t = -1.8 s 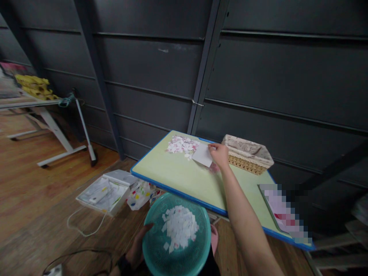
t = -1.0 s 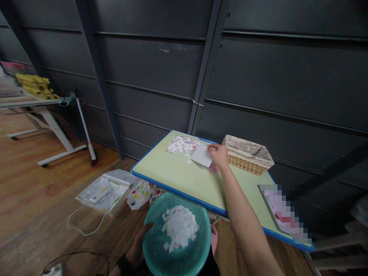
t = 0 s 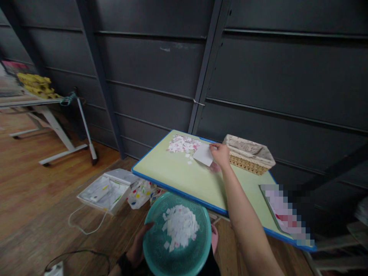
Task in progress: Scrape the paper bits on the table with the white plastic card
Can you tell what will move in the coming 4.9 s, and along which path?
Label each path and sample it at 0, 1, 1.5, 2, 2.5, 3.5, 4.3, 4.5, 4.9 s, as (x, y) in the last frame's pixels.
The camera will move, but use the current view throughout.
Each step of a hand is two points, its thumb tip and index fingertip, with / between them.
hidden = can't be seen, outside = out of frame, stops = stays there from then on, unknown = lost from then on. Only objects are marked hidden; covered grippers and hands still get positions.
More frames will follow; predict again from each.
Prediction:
white plastic card: (204, 154) (203, 156) (201, 153) (196, 154) (199, 159) (198, 158) (200, 163) stops
teal plastic basin: (177, 234) (177, 234) (177, 234) (177, 234) (177, 234) hidden (170, 227) stops
right hand: (212, 147)/(208, 146) (212, 148)/(208, 147) (211, 146)/(208, 144) (205, 147)/(202, 146) (205, 150)/(202, 149) (204, 150)/(201, 150) (204, 154)/(201, 154) stops

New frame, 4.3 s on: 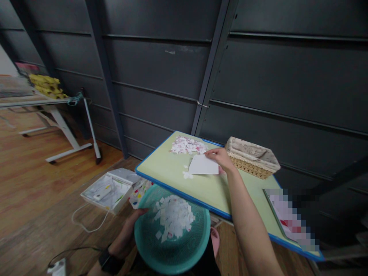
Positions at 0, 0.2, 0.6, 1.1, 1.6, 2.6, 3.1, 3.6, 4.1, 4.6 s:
white plastic card: (204, 165) (206, 165) (203, 165) (206, 169) (194, 176) (197, 160) (194, 165) (208, 155) (206, 159) (208, 159)
left hand: (149, 209)/(153, 209) (149, 209)/(154, 208) (149, 209)/(153, 205) (150, 210)/(151, 200) (150, 209)/(154, 204) stops
right hand: (207, 156)/(204, 156) (208, 156)/(205, 156) (205, 157)/(203, 156) (208, 159)/(206, 159) (194, 165)/(192, 164) (201, 151)/(199, 150) (198, 156)/(195, 156) (216, 148)/(214, 147) (214, 151)/(210, 151) (215, 151)/(211, 150)

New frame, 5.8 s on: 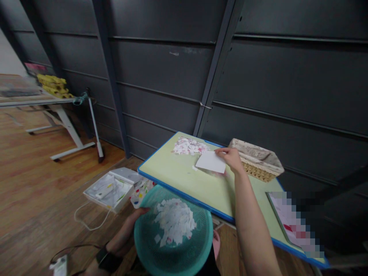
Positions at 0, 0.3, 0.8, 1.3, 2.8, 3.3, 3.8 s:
white plastic card: (211, 162) (210, 165) (212, 173) (205, 180) (212, 171) (214, 156) (212, 162)
teal plastic basin: (173, 231) (175, 232) (182, 237) (180, 235) hidden (185, 238) (185, 239)
left hand: (150, 208)/(156, 208) (152, 210)/(158, 208) (158, 214)/(165, 214) (156, 214)/(160, 213) unknown
right hand: (218, 154)/(214, 153) (215, 157)/(213, 158) (211, 164)/(208, 163) (202, 168)/(200, 167) (218, 172)/(217, 168) (220, 152)/(218, 151) (216, 155)/(213, 156)

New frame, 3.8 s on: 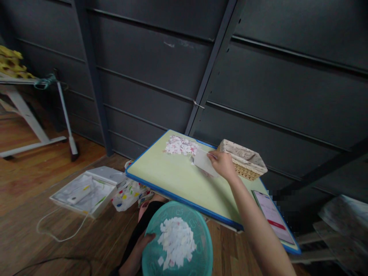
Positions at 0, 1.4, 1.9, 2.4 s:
right hand: (209, 156)/(206, 157) (213, 152)/(210, 153) (214, 152)/(211, 151) (212, 154)/(209, 155)

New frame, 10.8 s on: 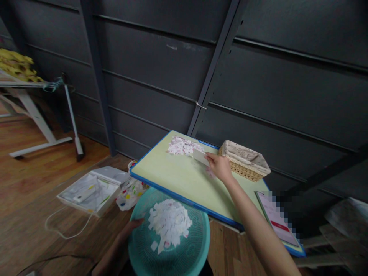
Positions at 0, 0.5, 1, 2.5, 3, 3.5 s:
white plastic card: (201, 157) (194, 162) (190, 169) (184, 162) (209, 157) (207, 160)
right hand: (207, 158)/(205, 155) (201, 162)/(198, 159) (198, 172)/(194, 169) (187, 174)/(182, 167) (214, 162)/(213, 160) (215, 161)/(211, 161)

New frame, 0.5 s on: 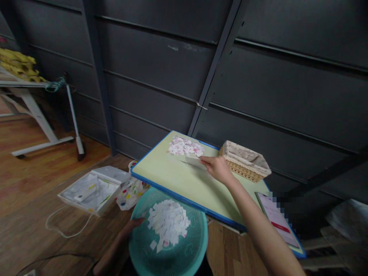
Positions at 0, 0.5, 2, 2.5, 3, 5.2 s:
white plastic card: (195, 163) (190, 169) (184, 162) (210, 157) (208, 160) (207, 156)
teal plastic basin: (168, 232) (168, 232) hidden hidden hidden (177, 233)
right hand: (202, 162)/(199, 159) (199, 172)/(195, 169) (188, 174)/(183, 167) (215, 162)/(213, 161) (216, 161)/(212, 161) (216, 158)/(211, 157)

